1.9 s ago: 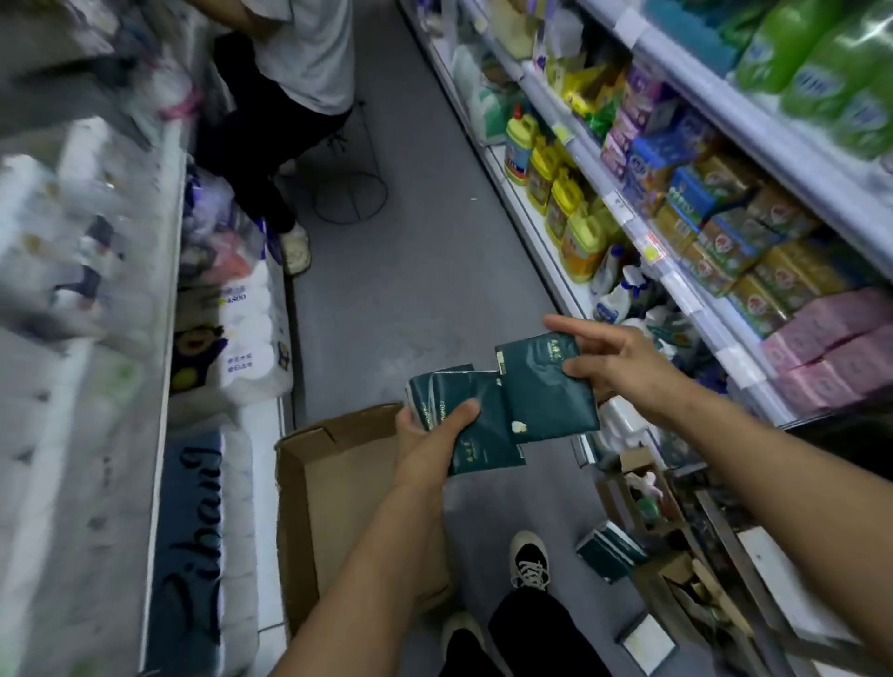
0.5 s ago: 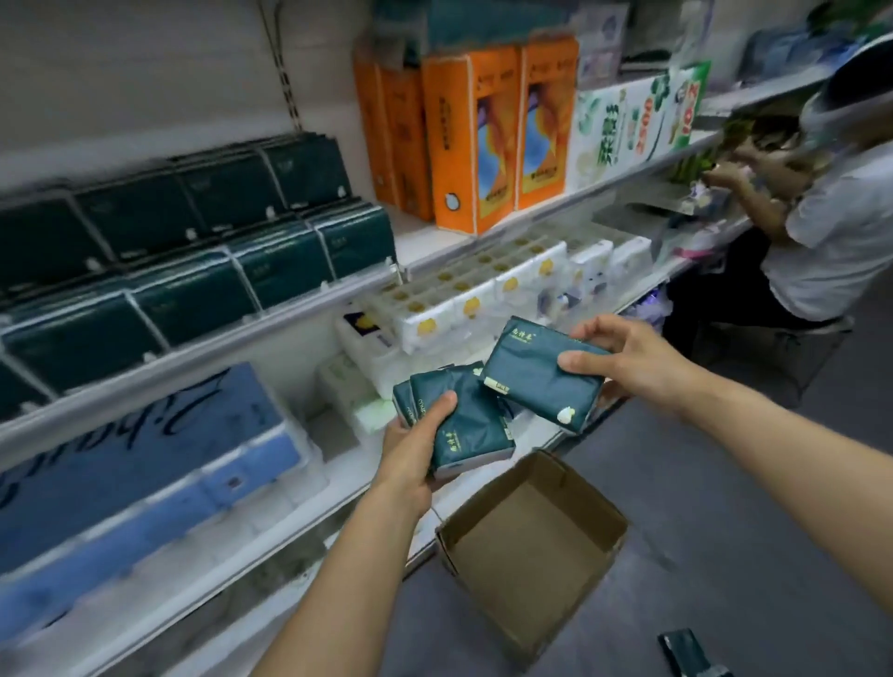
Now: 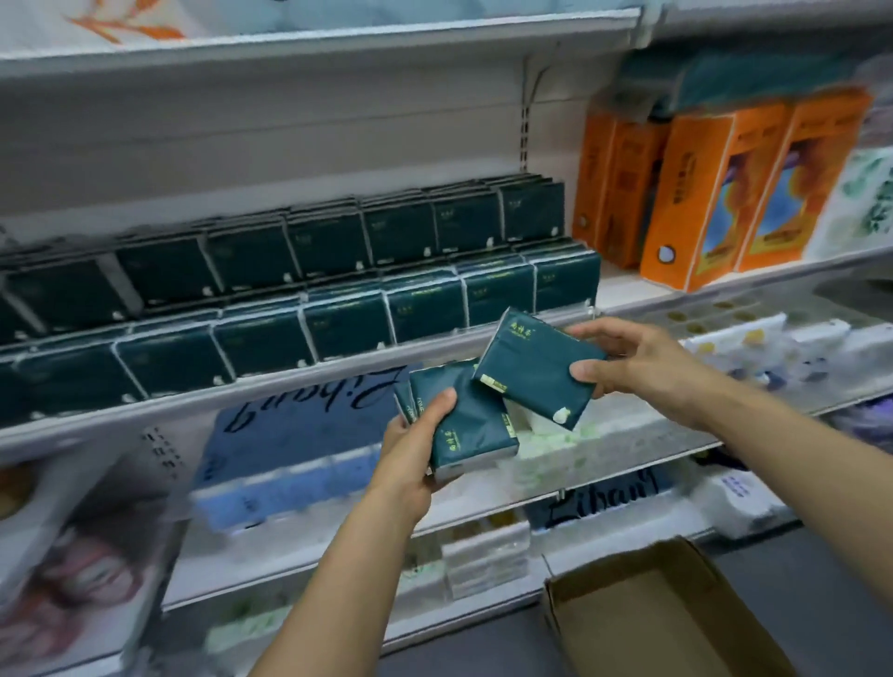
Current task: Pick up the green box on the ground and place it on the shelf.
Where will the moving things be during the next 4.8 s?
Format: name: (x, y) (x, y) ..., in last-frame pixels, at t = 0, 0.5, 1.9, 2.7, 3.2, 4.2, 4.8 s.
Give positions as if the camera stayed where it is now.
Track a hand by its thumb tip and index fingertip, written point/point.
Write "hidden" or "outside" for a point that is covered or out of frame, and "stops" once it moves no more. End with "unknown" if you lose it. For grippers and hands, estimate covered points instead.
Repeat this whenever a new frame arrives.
dark green tissue pack: (539, 367) (333, 309) (166, 279) (134, 256) stops
dark green tissue pack: (465, 415) (280, 383) (103, 359) (196, 322) (277, 241) (265, 267) (258, 266)
dark green tissue pack: (406, 398) (196, 371) outside (99, 308) (140, 301) (148, 289) (147, 293)
left hand: (457, 393)/(443, 402) (245, 359)/(252, 368) (41, 327)/(71, 342) (116, 296)/(153, 308) (121, 291)/(131, 292) (128, 277)/(136, 281) (121, 276)/(131, 280)
right hand: (571, 373)/(564, 340) (363, 307)/(355, 285) (176, 264)/(176, 243) (146, 293)/(173, 288) (275, 242)/(293, 240) (270, 267)/(293, 257) (257, 256)/(288, 239)

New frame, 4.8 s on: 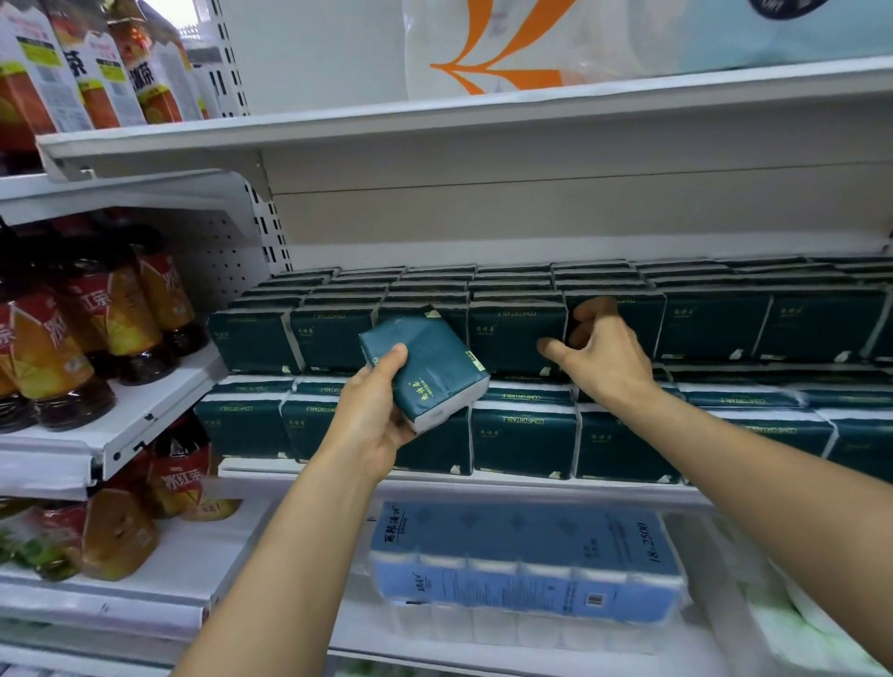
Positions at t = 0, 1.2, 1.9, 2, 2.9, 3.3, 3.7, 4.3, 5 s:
dark green tissue pack: (426, 366) (636, 329) (618, 336) (617, 337) (623, 344) stops
left hand: (409, 345)/(413, 348) (536, 329)/(510, 305) (541, 332)/(513, 308) (543, 333)/(518, 311) (753, 507)/(766, 509) outside outside unknown
right hand: (540, 336)/(576, 318) (662, 342)/(677, 327) (634, 345)/(668, 333) (633, 347)/(670, 331) outside outside unknown

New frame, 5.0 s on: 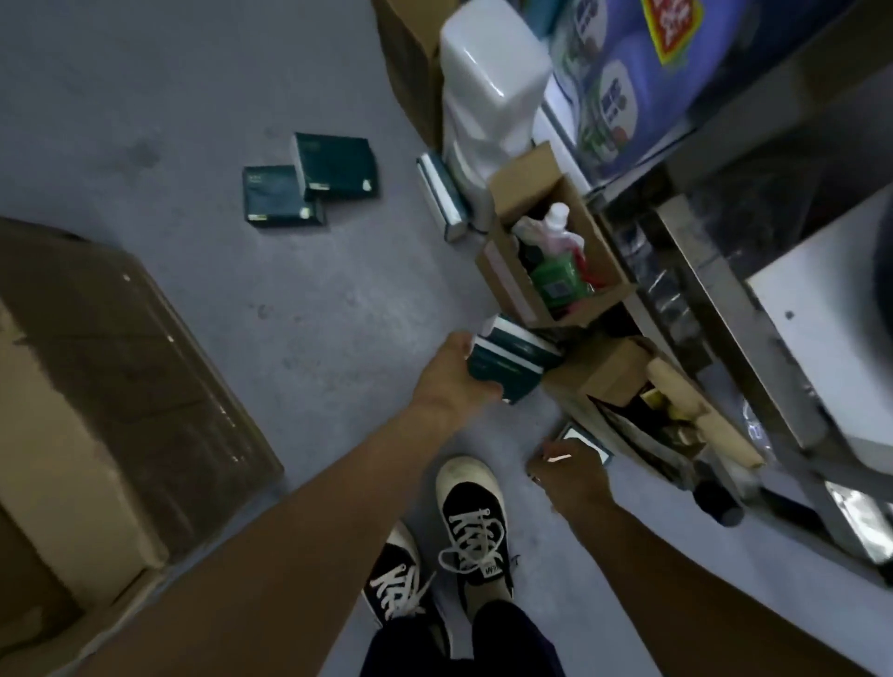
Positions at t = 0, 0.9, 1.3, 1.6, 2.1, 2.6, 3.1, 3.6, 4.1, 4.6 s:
dark green tissue pack: (583, 444) (551, 452) (514, 446) (457, 442) hidden hidden hidden hidden hidden hidden
dark green tissue pack: (502, 370) (494, 390) (435, 426) (378, 436) hidden hidden hidden hidden hidden hidden
dark green tissue pack: (523, 343) (502, 361) (390, 399) (255, 440) hidden hidden hidden hidden hidden hidden
left hand: (497, 390)/(479, 345) (488, 401)/(483, 360) (438, 439)/(404, 394) (350, 459)/(308, 395) unknown
right hand: (531, 469)/(539, 464) (532, 439)/(559, 458) (487, 455)/(507, 434) (400, 449)/(412, 415) unknown

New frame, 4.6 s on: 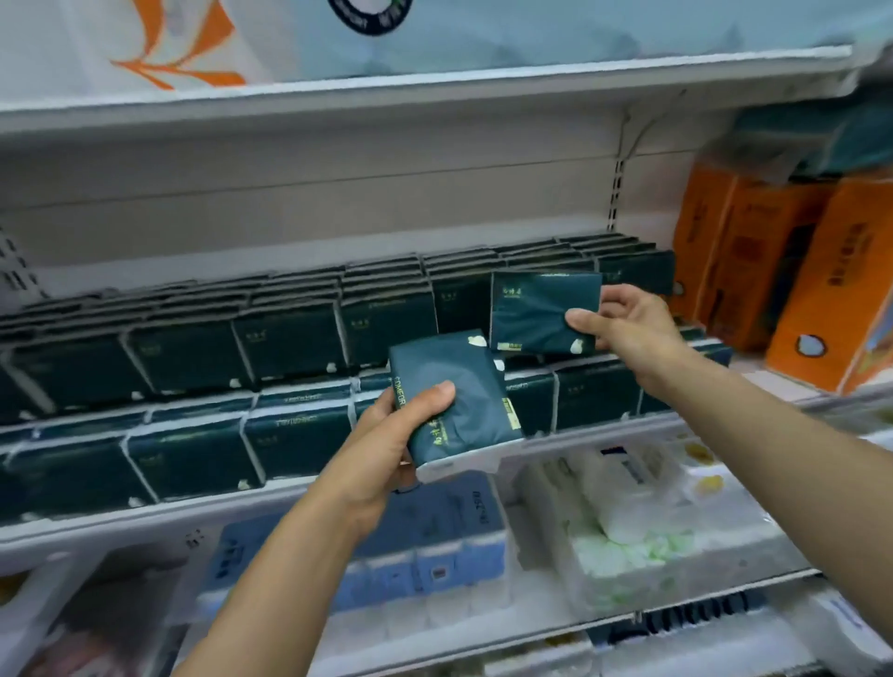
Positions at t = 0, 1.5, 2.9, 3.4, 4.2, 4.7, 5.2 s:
dark green tissue pack: (546, 313) (480, 310) stops
dark green tissue pack: (455, 401) (525, 382) (569, 303) stops
dark green tissue pack: hidden (544, 444) (520, 371) (538, 366) (642, 301) (675, 283) (646, 294)
left hand: (464, 398)/(452, 387) (536, 369)/(512, 357) (513, 361)/(514, 338) (536, 363)/(490, 312) (564, 306)/(570, 321) (612, 302)/(589, 293) (604, 313)/(576, 299)
right hand: (566, 312)/(579, 296) (533, 276)/(519, 331) (593, 310)/(594, 298) (591, 299)/(617, 288) (678, 313)/(657, 298) (705, 291)/(701, 278) (672, 300)/(673, 284)

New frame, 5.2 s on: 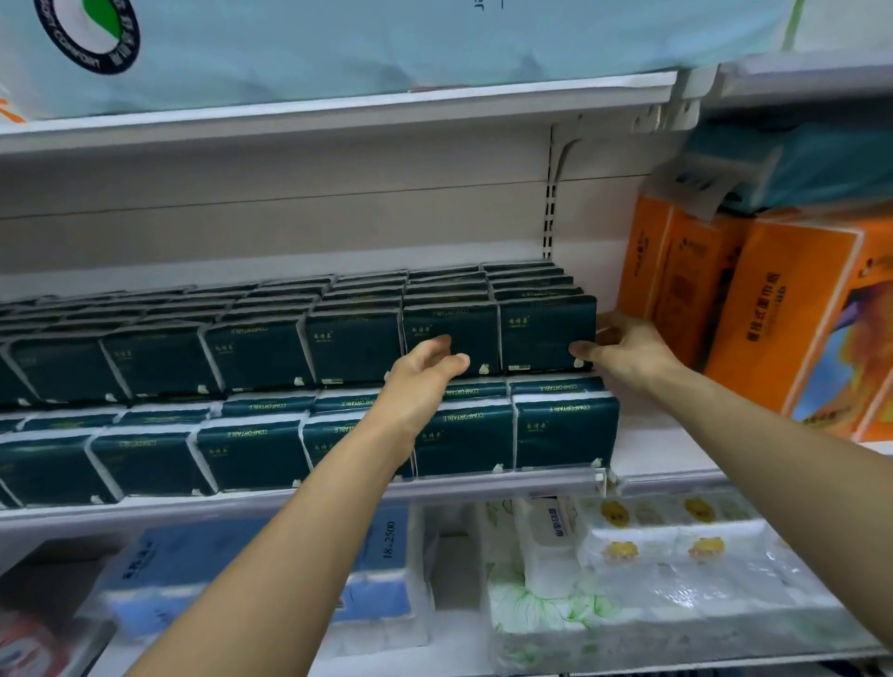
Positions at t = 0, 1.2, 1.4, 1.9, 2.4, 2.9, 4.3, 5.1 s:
left hand: (465, 357)/(452, 336) (563, 526)/(571, 519) outside outside outside outside outside outside
right hand: (570, 343)/(581, 325) (746, 573)/(724, 579) outside unknown

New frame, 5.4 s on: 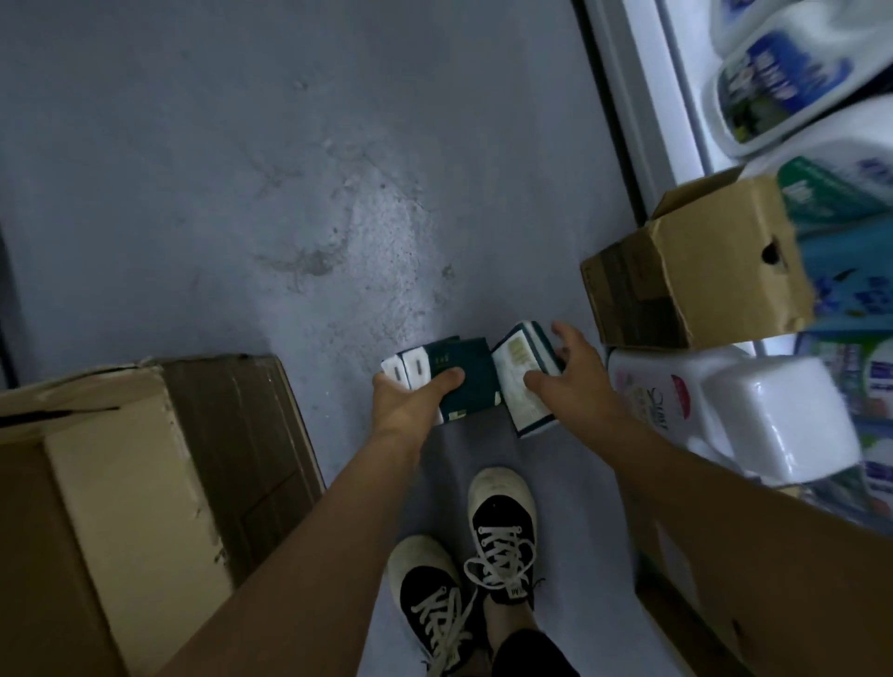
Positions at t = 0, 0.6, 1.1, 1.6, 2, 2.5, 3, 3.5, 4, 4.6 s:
dark green tissue pack: (527, 377) (488, 350) hidden hidden hidden hidden hidden hidden hidden hidden
dark green tissue pack: (455, 378) (346, 377) hidden hidden hidden hidden hidden hidden hidden hidden
dark green tissue pack: (398, 370) (219, 386) hidden hidden hidden hidden hidden hidden hidden hidden
left hand: (471, 366)/(421, 373) (295, 366)/(273, 374) unknown
right hand: (524, 372)/(551, 322) (500, 254)/(483, 212) unknown

